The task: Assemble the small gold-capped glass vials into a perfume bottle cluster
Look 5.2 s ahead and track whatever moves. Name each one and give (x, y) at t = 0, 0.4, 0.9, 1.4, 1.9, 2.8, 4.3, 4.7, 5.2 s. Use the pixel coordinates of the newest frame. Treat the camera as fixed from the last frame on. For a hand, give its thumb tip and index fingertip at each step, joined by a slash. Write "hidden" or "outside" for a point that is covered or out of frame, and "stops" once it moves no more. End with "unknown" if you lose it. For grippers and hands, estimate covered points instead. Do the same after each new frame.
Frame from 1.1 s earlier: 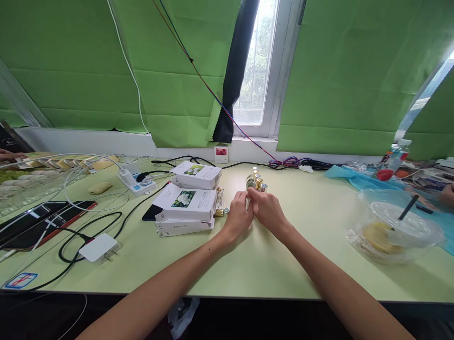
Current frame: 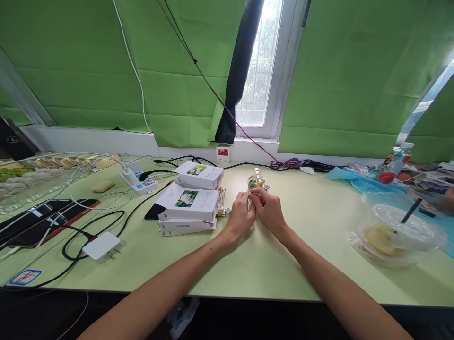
left hand: (252, 201)/(257, 199) (253, 200)/(257, 199) (253, 200)/(251, 193) (253, 200)/(254, 196) (253, 199)/(254, 195) (252, 201)/(255, 195) (251, 203)/(255, 194) (252, 206)/(252, 189) (253, 208)/(250, 188)

